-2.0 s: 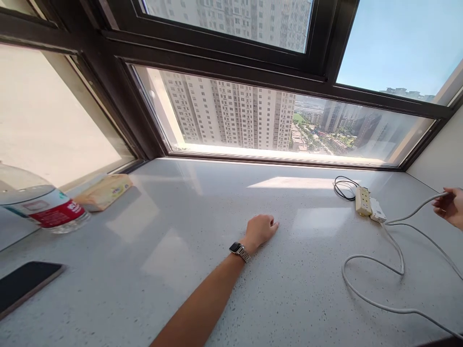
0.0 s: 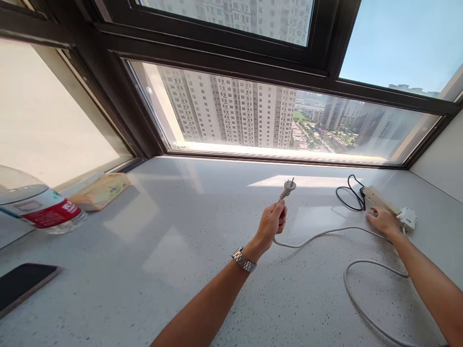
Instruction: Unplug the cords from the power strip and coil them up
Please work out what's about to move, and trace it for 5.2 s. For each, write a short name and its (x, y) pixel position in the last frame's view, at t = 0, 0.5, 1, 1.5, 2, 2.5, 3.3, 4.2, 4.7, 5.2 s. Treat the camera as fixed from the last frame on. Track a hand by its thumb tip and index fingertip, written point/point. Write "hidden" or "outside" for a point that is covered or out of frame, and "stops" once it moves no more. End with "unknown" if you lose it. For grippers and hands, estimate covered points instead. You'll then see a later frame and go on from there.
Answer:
white power strip with grey cord: (407, 218) (405, 218) (406, 219) (410, 218) (407, 217) (405, 218) (403, 217) (408, 217) (437, 221) hidden
cream power strip with black cord: (379, 202) (375, 205) (376, 206) (373, 200) (362, 208) (375, 217) (373, 215) (382, 224) (413, 221) (436, 240)
left hand: (287, 199)/(282, 216) (288, 199)/(283, 215) (287, 200)/(283, 217) (290, 198)/(285, 215) (292, 199)/(288, 215) (292, 202)/(293, 216) (286, 197)/(285, 205) unknown
right hand: (368, 211)/(370, 209) (351, 208)/(353, 203) (357, 209)/(355, 206) (362, 202)/(364, 204) (353, 165)/(357, 162) (325, 183)/(322, 196) (277, 238)/(283, 225) (312, 254)/(320, 265) (353, 218)/(362, 226) (387, 220)/(389, 227)

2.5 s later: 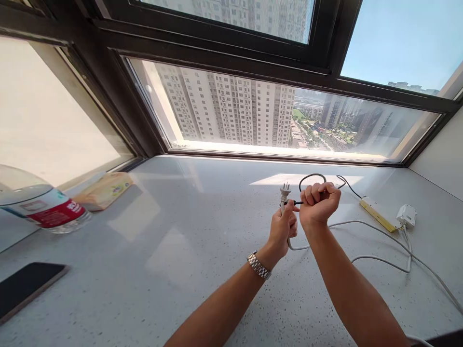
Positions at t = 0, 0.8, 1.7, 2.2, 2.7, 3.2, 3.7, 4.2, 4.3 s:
white power strip with grey cord: (407, 215) (405, 214) (408, 214) (438, 217) hidden hidden hidden hidden hidden
cream power strip with black cord: (379, 214) (379, 212) (383, 221) (415, 220) (437, 238) (429, 234) (427, 232) (425, 234) (416, 235)
left hand: (296, 200)/(296, 214) (290, 196)/(288, 203) unknown
right hand: (328, 182)/(325, 194) (281, 236)/(286, 223) (314, 251)/(322, 262) (354, 216)/(362, 224) (387, 218)/(389, 224) (258, 248)/(261, 208) (286, 236)/(299, 244) (326, 235)/(337, 238) (338, 225)/(356, 236)

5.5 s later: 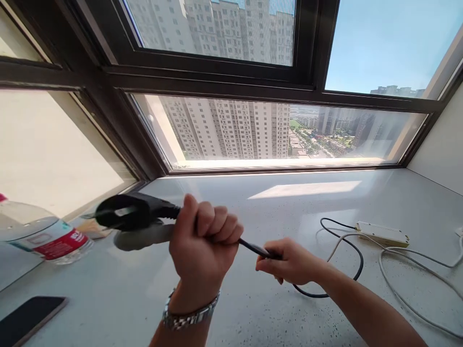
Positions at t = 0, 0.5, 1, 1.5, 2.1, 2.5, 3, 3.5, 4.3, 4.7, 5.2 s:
white power strip with grey cord: (459, 236) (461, 234) (462, 232) outside (430, 248) (416, 254) (417, 252) (416, 250) (415, 248) (404, 251) (393, 251)
cream power strip with black cord: (382, 234) (378, 232) (383, 230) (384, 231) (354, 238) (331, 256) (335, 263) (362, 244) (342, 210) (302, 238) (302, 246)
left hand: (198, 186)/(199, 237) (193, 184)/(182, 215) (315, 257)/(295, 258) (290, 223)/(284, 237) (45, 194)/(121, 225) unknown
right hand: (254, 269)/(255, 274) (298, 263)/(330, 262) (318, 219)/(313, 241) (299, 217)/(278, 214) (292, 241)/(306, 240) (291, 231)/(292, 234) (300, 221)/(288, 223) (322, 228)/(331, 231) (328, 244)/(348, 241) (306, 242)/(318, 251) (306, 194)/(288, 209)

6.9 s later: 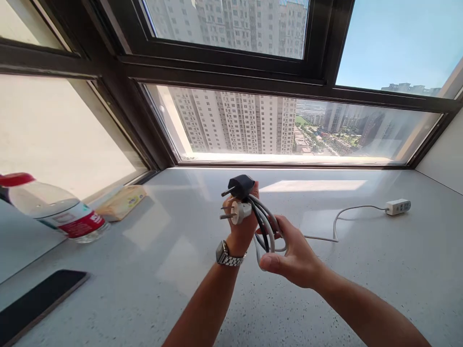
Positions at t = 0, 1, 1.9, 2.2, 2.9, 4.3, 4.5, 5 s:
cream power strip with black cord: hidden hidden (262, 226) (269, 239) (264, 233) (260, 233) (259, 233) (257, 230)
left hand: (258, 186)/(252, 197) (274, 187)/(274, 190) (315, 234)/(305, 241) (333, 281)/(325, 278) (330, 237)/(316, 233) (320, 234)/(307, 258) (301, 207)/(294, 238) (313, 240)/(301, 233)
right hand: (253, 261)/(257, 229) (306, 191)/(303, 212) (316, 244)/(327, 246) (331, 268)/(326, 239) (320, 214)/(310, 211) (310, 201)/(313, 219) (305, 188)/(308, 207) (298, 192)/(305, 207)

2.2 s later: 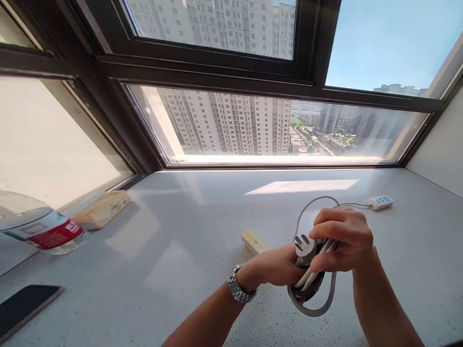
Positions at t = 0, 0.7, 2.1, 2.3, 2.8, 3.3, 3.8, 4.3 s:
cream power strip with black cord: (255, 243) (250, 237) (248, 237) (246, 237) (245, 234) (235, 229) (226, 225) (224, 227)
left hand: (322, 283)/(314, 281) (319, 238)/(306, 235) (308, 236)/(297, 260) (289, 209)/(283, 241) (302, 242)/(290, 235) (285, 207)/(274, 198) (270, 197)/(256, 184) (270, 203)/(258, 194)
right hand: (313, 272)/(312, 241) (306, 215)/(299, 213) (298, 203)/(302, 220) (293, 189)/(298, 209) (288, 193)/(296, 208) (288, 201)/(287, 202) (278, 209)/(277, 202) (282, 203)/(279, 202)

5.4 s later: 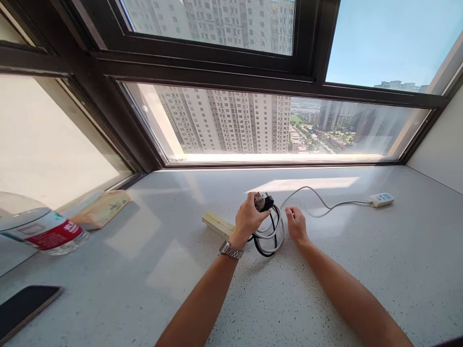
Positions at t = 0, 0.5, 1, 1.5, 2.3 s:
white power strip with grey cord: (381, 200) (381, 199) (375, 199) (359, 201) (258, 201)
cream power strip with black cord: (219, 226) (204, 230) (199, 236) (201, 241) (205, 224)
left hand: (269, 209)/(260, 198) (259, 210)/(251, 198) (218, 192)/(197, 195) (194, 188)/(165, 186) (229, 234)/(228, 221)
right hand: (287, 208)/(285, 213) (287, 207)/(285, 218) (301, 203)/(298, 211) (350, 204)/(355, 198) (257, 209)/(262, 198)

